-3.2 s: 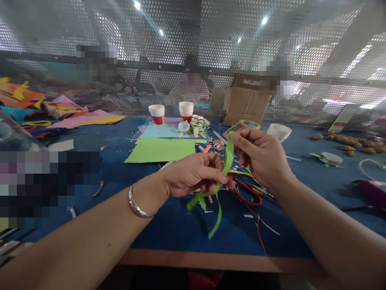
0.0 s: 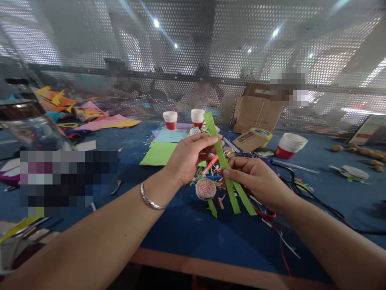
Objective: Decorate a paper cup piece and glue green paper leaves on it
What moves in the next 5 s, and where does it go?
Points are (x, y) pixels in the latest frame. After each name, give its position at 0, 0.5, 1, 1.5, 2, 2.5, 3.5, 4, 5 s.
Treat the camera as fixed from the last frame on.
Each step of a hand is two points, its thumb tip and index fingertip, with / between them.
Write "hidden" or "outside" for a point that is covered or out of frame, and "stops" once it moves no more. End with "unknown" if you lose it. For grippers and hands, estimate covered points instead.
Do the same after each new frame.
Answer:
green paper strip: (222, 160) (209, 148) (187, 132) (225, 159) (235, 157) (238, 161) (239, 162) (235, 163) (226, 150)
left hand: (220, 137)/(221, 139) (203, 126)/(203, 129) (186, 112)/(181, 117) (233, 145)/(232, 149) (237, 154)/(232, 152) (252, 175)/(241, 170) (259, 191)/(256, 173) (239, 162)/(232, 152) (236, 164)/(236, 159)
right hand: (221, 172)/(224, 178) (220, 176)/(223, 182) (223, 165)/(225, 171) (224, 164)/(223, 161) (230, 158)/(234, 164) (235, 151)/(240, 159) (237, 149)/(241, 155) (232, 155)/(235, 161) (231, 161)/(228, 166)

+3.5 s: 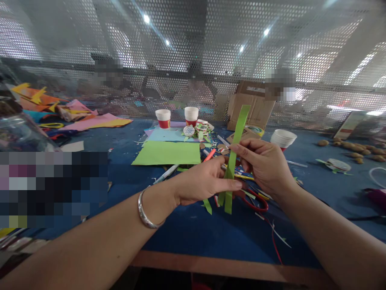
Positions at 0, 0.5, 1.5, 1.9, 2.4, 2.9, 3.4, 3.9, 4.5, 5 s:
green paper strip: (232, 159) (228, 159) (219, 147) (214, 140) (223, 150) (226, 150) (230, 145) stops
left hand: (251, 186)/(248, 169) (232, 158)/(225, 149) (229, 161)/(229, 156) (224, 146)/(224, 153) (222, 163)/(217, 172) (225, 162)/(226, 168) (225, 146)/(223, 161) (223, 146)/(224, 155) (224, 146)/(219, 160) (223, 148)/(217, 160)
right hand: (230, 146)/(234, 152) (225, 152)/(228, 158) (224, 157)/(221, 163) (223, 160)/(219, 162) (229, 152)/(230, 143) (232, 147)/(232, 146) (233, 145)/(235, 145) (232, 146)/(235, 142) (235, 143)/(235, 145) (233, 145)/(233, 145)

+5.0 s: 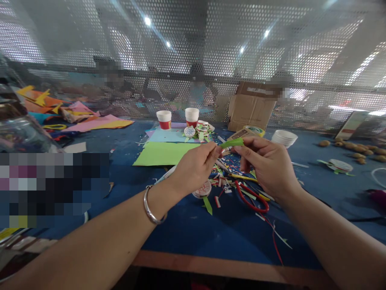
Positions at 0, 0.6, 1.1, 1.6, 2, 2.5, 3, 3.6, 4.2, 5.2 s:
green paper strip: (228, 144) (226, 145) (219, 152) (225, 148) (228, 148) (228, 148) (227, 148) (228, 148) (228, 148) (222, 169)
left hand: (223, 148)/(217, 160) (221, 149)/(214, 162) (216, 142)/(213, 160) (232, 152)/(223, 167) (230, 155)/(225, 167) (230, 155)/(225, 166) (227, 152)/(222, 165) (228, 152)/(223, 167) (229, 152)/(227, 164) (235, 169)/(231, 173)
right hand: (234, 145)/(233, 146) (233, 146)/(231, 145) (231, 149)/(229, 152) (228, 153)/(226, 154) (227, 151)/(227, 153) (229, 150)/(231, 151) (230, 148)/(232, 150) (229, 149)/(230, 151) (229, 148)/(232, 151) (229, 151)/(229, 151)

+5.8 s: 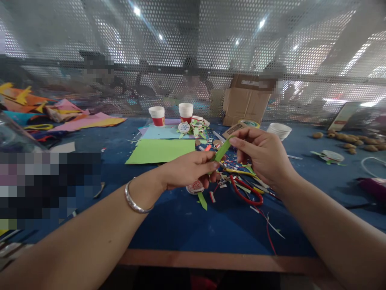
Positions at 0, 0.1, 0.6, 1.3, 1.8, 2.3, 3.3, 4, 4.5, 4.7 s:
left hand: (223, 165)/(218, 172) (223, 169)/(217, 172) (223, 171)/(222, 165) (215, 161)/(219, 165) (211, 167)/(209, 155) (216, 168)/(214, 175) (218, 148)/(214, 157) (222, 166)/(209, 161) (220, 171)/(213, 158) (220, 174)/(216, 164)
right hand: (229, 139)/(230, 140) (229, 138)/(231, 139) (231, 137)/(232, 138) (234, 134)/(236, 135) (231, 137)/(232, 137) (233, 135)/(235, 136) (234, 135)/(235, 135) (233, 135)/(235, 136) (231, 137)/(233, 138) (230, 138)/(233, 139)

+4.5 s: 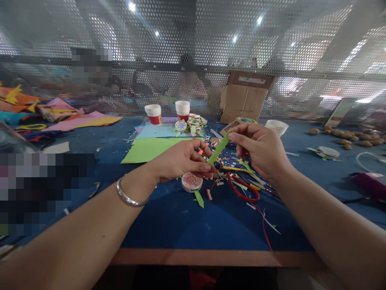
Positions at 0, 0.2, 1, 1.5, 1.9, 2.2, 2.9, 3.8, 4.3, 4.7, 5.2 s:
green paper strip: (218, 150) (218, 150) (212, 165) (206, 148) (212, 144) (215, 144) (211, 137) (214, 139) (214, 140) (213, 141) (214, 145)
left hand: (216, 169)/(209, 156) (216, 172)/(213, 162) (221, 162)/(218, 161) (214, 149)/(209, 148) (215, 148)/(212, 150) (215, 147)/(216, 150) (221, 145)/(215, 145) (217, 148)/(217, 144) (219, 149)/(215, 148) (216, 148)/(214, 149) (217, 149)/(216, 152)
right hand: (227, 134)/(229, 135) (226, 135)/(229, 136) (215, 148)/(217, 146) (214, 158)/(205, 158) (212, 155)/(212, 156) (213, 153)/(215, 154) (212, 152)/(213, 149) (221, 144)/(218, 135) (221, 143)/(217, 136) (220, 143)/(217, 138) (220, 144)/(219, 142)

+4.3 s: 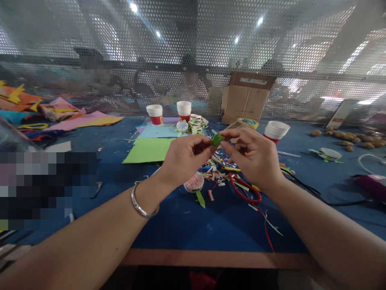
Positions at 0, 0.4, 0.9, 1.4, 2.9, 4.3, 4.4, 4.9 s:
green paper strip: (216, 141) (215, 142) (216, 146) (215, 150) (216, 153) (213, 141) (215, 141) (214, 146)
left hand: (222, 149)/(217, 149) (219, 149)/(216, 149) (220, 150)/(218, 152) (217, 149)/(217, 156) (216, 163)/(216, 166) (215, 143)/(213, 145) (216, 143)/(212, 146) (218, 142)/(215, 146)
right hand: (223, 144)/(219, 136) (223, 144)/(219, 138) (222, 144)/(222, 143) (221, 145)/(221, 143) (219, 152)/(221, 151) (218, 150)/(219, 150) (217, 150)/(218, 150) (214, 154)/(219, 154)

